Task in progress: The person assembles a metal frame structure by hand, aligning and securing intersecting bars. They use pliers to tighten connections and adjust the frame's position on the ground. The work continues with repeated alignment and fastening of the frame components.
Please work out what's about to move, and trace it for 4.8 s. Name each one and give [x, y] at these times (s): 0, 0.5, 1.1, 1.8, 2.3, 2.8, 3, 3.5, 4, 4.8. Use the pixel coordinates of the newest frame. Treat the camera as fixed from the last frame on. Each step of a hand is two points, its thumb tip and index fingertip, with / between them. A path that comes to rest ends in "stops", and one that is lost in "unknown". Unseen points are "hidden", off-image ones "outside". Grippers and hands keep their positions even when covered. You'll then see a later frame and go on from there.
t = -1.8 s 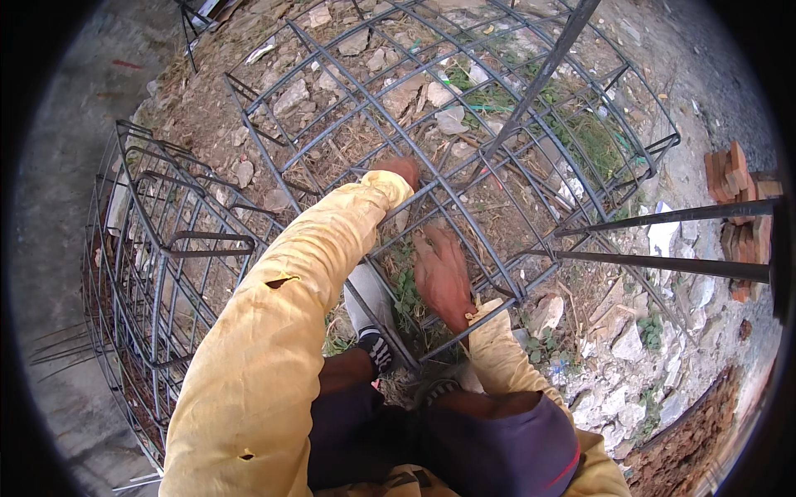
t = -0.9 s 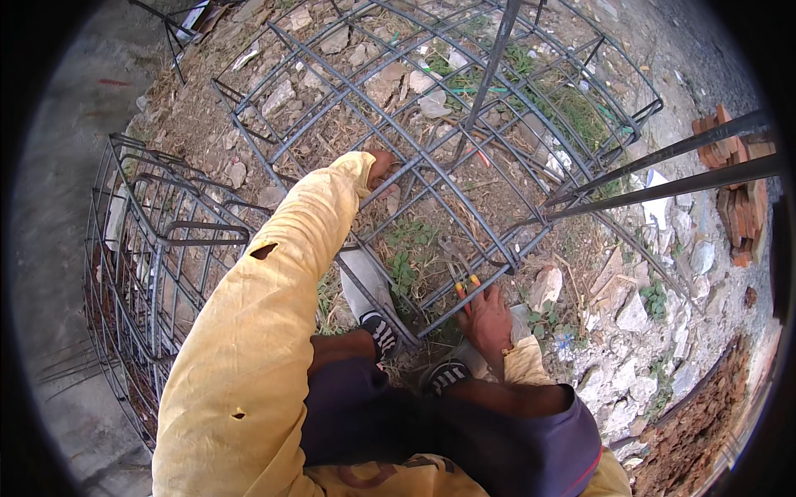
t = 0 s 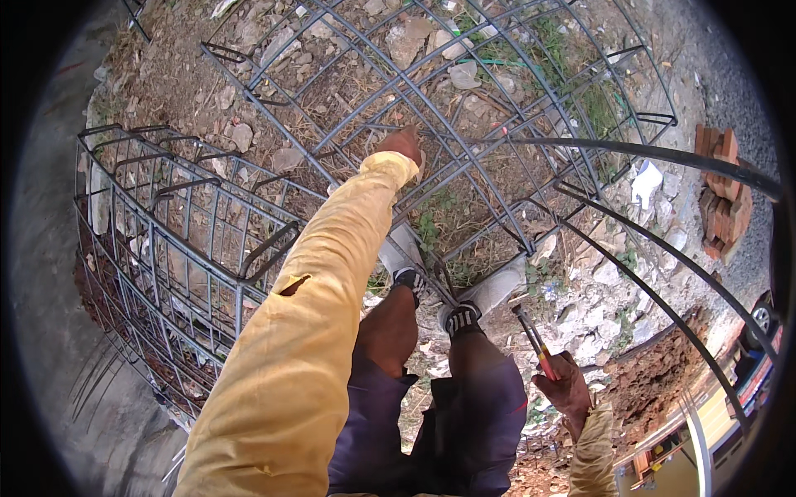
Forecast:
orange-handled pliers: [539, 348] [423, 237] [407, 161] [412, 171] [417, 173] [412, 151] [408, 160] [420, 157] [391, 148] [409, 156]
left hand: [408, 154]/[409, 131] [408, 156]/[412, 149] [390, 155]/[385, 155] [303, 82]/[277, 55] [310, 88]/[280, 56] unknown
right hand: [535, 379]/[542, 365] [421, 258]/[417, 250] [404, 145]/[396, 158] [394, 169]/[402, 173] [398, 177]/[400, 185] [418, 145]/[413, 155] [401, 157]/[397, 168] [433, 155]/[416, 150] [409, 146]/[390, 143] [418, 152]/[403, 156]

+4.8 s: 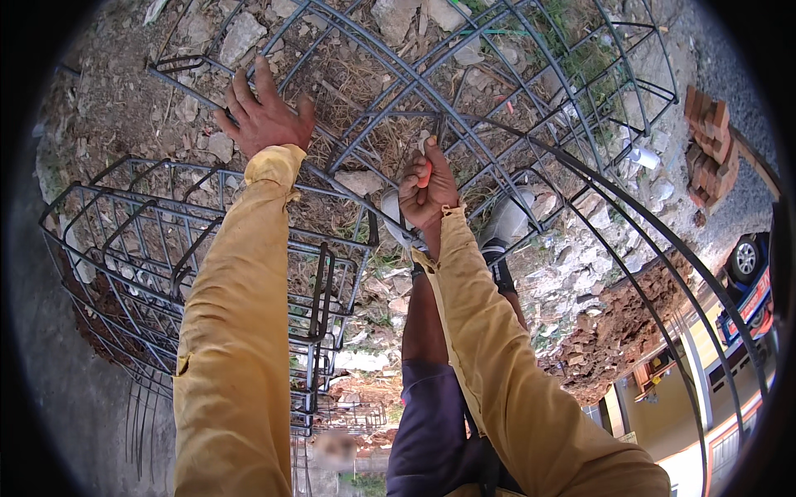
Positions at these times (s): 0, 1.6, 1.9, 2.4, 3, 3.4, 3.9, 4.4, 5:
orange-handled pliers: [428, 152] [423, 150] [426, 146] [413, 160] [424, 156] [428, 154] [427, 152] [442, 158] [469, 295]
left hand: [306, 97]/[264, 59] [305, 97]/[267, 57] [297, 105]/[256, 67] [301, 99]/[263, 59] [300, 98]/[262, 59] [300, 99]/[260, 60] [300, 98]/[262, 59] [302, 98]/[262, 59] [400, 111]/[369, 101]
right hand: [436, 145]/[423, 153] [421, 166]/[417, 153] [417, 151]/[397, 155] [423, 149]/[398, 164] [427, 147]/[408, 161] [442, 153]/[425, 143] [424, 148]/[409, 158] [452, 162]/[431, 161] [479, 310]/[470, 318]

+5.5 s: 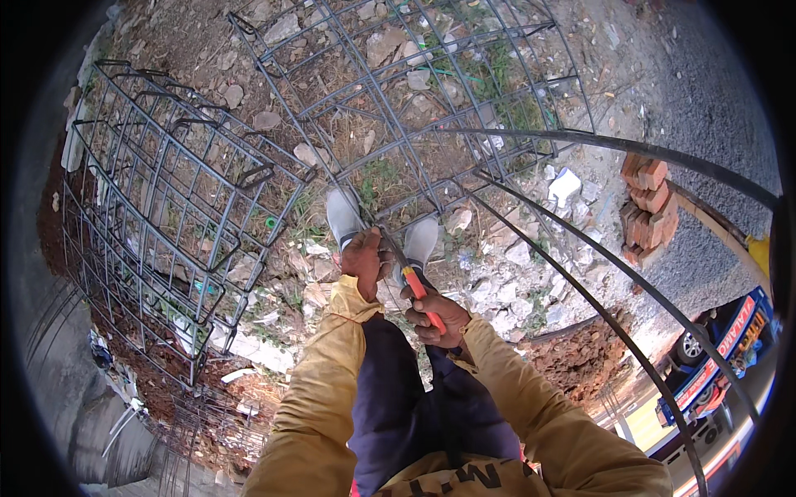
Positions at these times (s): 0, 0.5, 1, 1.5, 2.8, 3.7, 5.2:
orange-handled pliers: [413, 280] [431, 285] [517, 289] [553, 323] [491, 236] stops
L-shaped rebar rod: hidden hidden [534, 221] [534, 221] [520, 185] [514, 183] [597, 220]
rebar grid cage: [410, 87] [410, 87] [410, 87] [410, 87] [410, 87] [441, 98] [446, 107]
left hand: [375, 230]/[381, 233] [403, 274]/[405, 274] [382, 346]/[383, 341] [416, 354]/[417, 348] [467, 217]/[455, 201] [469, 179]/[471, 170] [462, 188]/[466, 182]
right hand: [419, 305]/[405, 295] [434, 318]/[432, 286] [516, 320]/[511, 296] [550, 332]/[549, 309] [518, 189]/[524, 186] [520, 188]/[522, 186] [598, 278]/[596, 288]

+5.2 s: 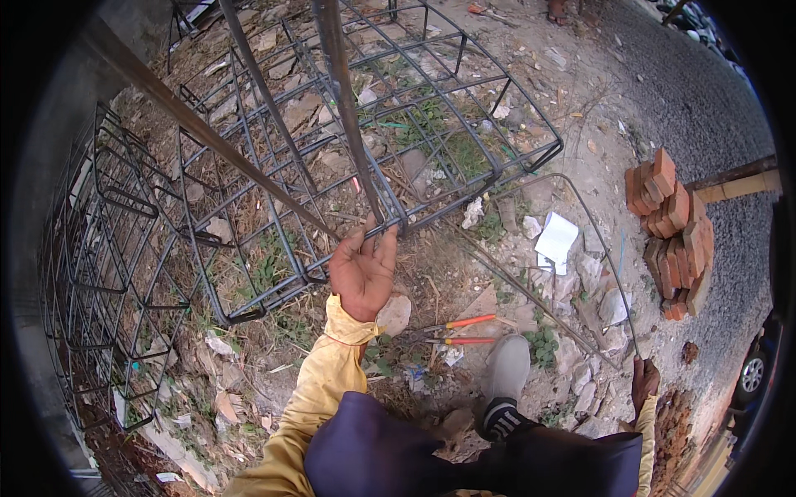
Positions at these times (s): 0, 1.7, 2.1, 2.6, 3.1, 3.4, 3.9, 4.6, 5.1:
L-shaped rebar rod: [616, 276] [187, 200] [104, 389] [120, 235] [162, 183] [160, 161] [177, 160] [205, 136] [273, 98]
rebar grid cage: [354, 155] [326, 130] [326, 130] [326, 130] [344, 131] [349, 134] stops
left hand: [355, 234]/[363, 227] [214, 376]/[251, 371] [76, 392]/[107, 399] [61, 231]/[109, 247] [138, 175]/[191, 196] [155, 160]/[197, 177] [153, 133]/[191, 154] [176, 138]/[206, 135] [272, 138]/[271, 133]

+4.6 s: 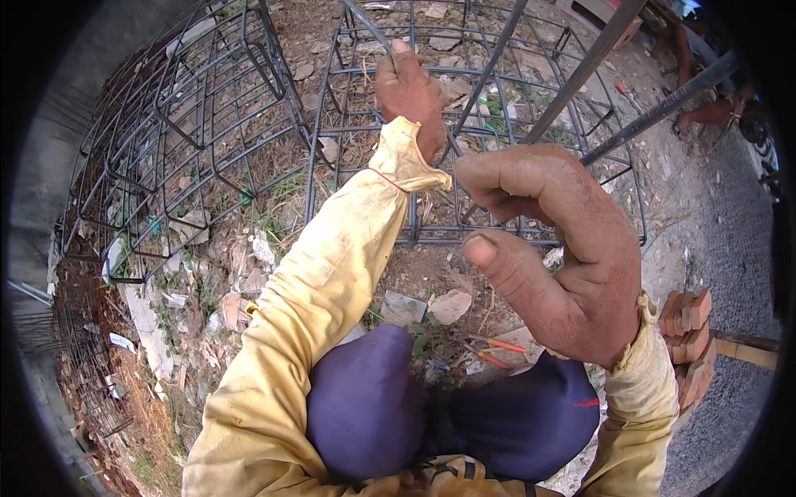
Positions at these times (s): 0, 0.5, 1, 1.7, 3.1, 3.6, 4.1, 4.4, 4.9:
L-shaped rebar rod: [396, 60] [463, 72] [441, 108] [453, 107] [485, 137] [482, 140] [477, 135] [485, 142] [470, 131]
rebar grid cage: [473, 130] [473, 130] [473, 130] [465, 149] [437, 142] stops
left hand: [389, 43]/[413, 60] [488, 109]/[479, 103] [370, 246]/[383, 246] [361, 223]/[382, 224] [327, 282]/[334, 283] [349, 212]/[347, 204] [354, 211]/[350, 205] [354, 186]/[351, 179] [366, 181]/[365, 172]
right hand: [477, 238]/[486, 176] outside outside outside/[454, 27] [567, 85]/[527, 114] [563, 89]/[521, 111] [556, 91]/[513, 112] [569, 100]/[524, 117] [538, 83]/[505, 110]

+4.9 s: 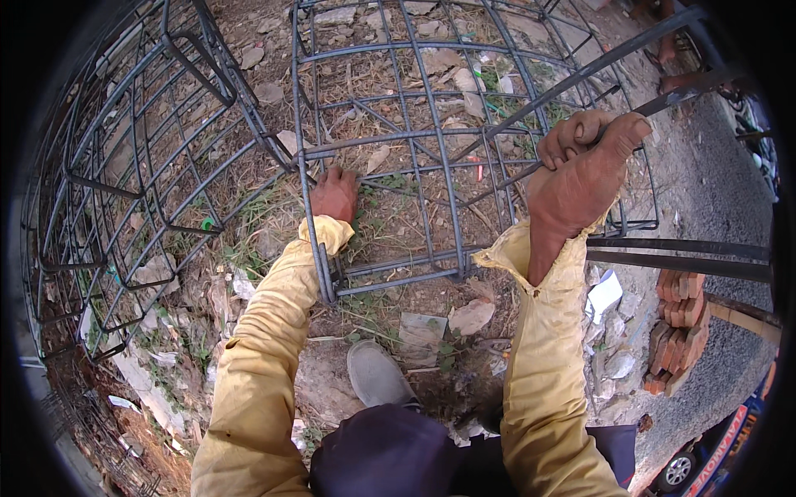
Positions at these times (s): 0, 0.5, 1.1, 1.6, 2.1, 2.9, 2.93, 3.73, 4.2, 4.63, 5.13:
L-shaped rebar rod: [545, 164] [547, 161] [552, 167] [542, 167] [548, 169] [555, 168] [553, 170] [552, 171] [549, 176] [557, 183] [532, 172]
left hand: [356, 186]/[353, 175] [377, 192]/[382, 167] [375, 189]/[385, 166] [355, 186]/[364, 173] [353, 188]/[363, 175] [351, 185]/[360, 177] [352, 185]/[361, 177] [369, 184]/[369, 173] [360, 198]/[361, 176] [371, 221]/[385, 178] [519, 192]/[507, 174]
right hand: [651, 130]/[586, 137] [645, 112]/[579, 128] [655, 136]/[584, 143] [653, 132]/[579, 138] [651, 126]/[577, 137] [651, 119]/[580, 133] [651, 121]/[580, 134] [651, 119]/[583, 134] [647, 118]/[577, 135] [649, 126]/[575, 136] [624, 105]/[563, 116]

